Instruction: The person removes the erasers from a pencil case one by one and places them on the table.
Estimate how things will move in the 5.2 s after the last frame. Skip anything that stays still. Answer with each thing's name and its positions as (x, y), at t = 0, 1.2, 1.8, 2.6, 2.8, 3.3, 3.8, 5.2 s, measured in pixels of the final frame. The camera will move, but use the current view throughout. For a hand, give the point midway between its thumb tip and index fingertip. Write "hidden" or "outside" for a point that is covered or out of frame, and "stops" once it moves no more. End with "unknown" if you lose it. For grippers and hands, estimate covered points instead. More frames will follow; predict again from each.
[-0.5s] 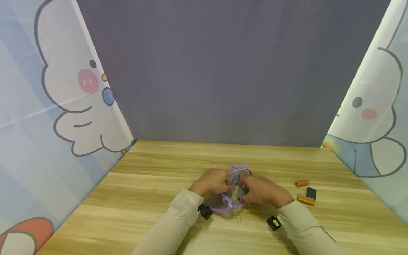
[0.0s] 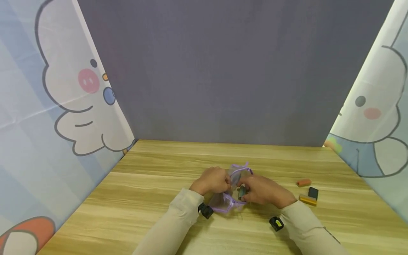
green eraser: (242, 192) (244, 189) (244, 186) (245, 182) (246, 181) (248, 179) (248, 178) (257, 176)
left hand: (225, 191) (226, 189) (227, 189) (230, 190) (231, 190) (231, 190) (232, 190) (241, 191)
right hand: (241, 198) (241, 194) (242, 190) (243, 185) (245, 184) (245, 183) (247, 182) (255, 180)

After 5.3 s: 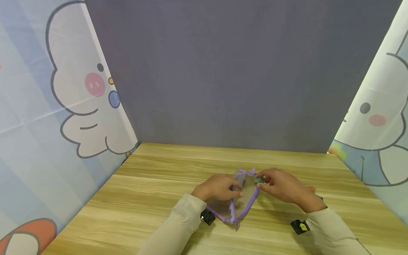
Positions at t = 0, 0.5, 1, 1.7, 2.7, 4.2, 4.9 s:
green eraser: (259, 181) (263, 179) (268, 179) (277, 179) (283, 178) (292, 177) (295, 177)
right hand: (258, 185) (263, 183) (266, 182) (274, 184) (282, 183) (293, 180) (296, 179)

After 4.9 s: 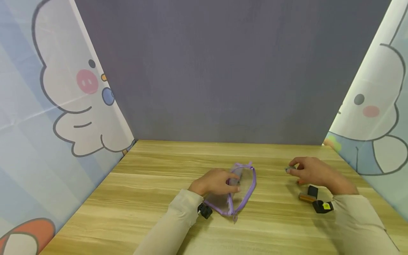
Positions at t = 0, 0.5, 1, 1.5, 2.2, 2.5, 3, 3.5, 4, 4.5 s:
green eraser: (290, 170) (291, 171) (290, 173) (288, 174) (283, 181) stops
left hand: (241, 188) (241, 188) (241, 183) (239, 180) (239, 178) (240, 178) (240, 179) (240, 181) (242, 181) (245, 182)
right hand: (292, 172) (293, 174) (292, 175) (291, 177) (290, 181) (291, 180) (288, 178) (275, 179) (267, 179) (261, 181)

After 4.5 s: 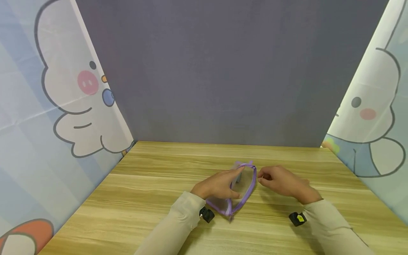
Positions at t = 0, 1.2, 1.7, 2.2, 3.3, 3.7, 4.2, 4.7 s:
right hand: (260, 182) (253, 186) (253, 187) (252, 186) (250, 186) (247, 186) (246, 184) (243, 181)

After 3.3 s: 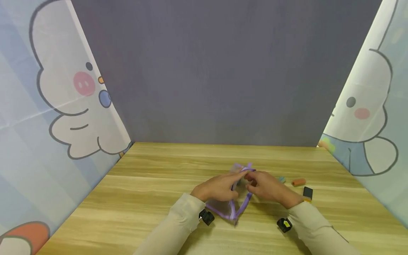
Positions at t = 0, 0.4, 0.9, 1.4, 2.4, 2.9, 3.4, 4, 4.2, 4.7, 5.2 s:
purple mesh pencil case: (231, 195) (230, 195) (230, 193) (230, 192) (229, 189) stops
left hand: (244, 184) (244, 184) (242, 181) (240, 179) (234, 174) stops
right hand: (247, 186) (245, 186) (244, 184) (240, 181) (240, 183) (241, 179) (238, 182) (237, 185) (237, 186) (237, 186) (240, 187)

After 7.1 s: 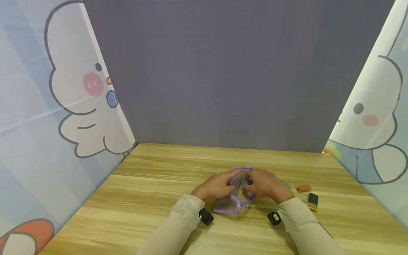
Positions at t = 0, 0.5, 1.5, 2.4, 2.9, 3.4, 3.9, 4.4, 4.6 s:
gray-blue eraser: (246, 183) (248, 181) (264, 181) (276, 186) (278, 187) (280, 191) (282, 194) (284, 196) (284, 197)
right hand: (244, 188) (247, 186) (262, 186) (276, 192) (279, 195) (282, 199) (284, 201) (287, 203) (289, 205)

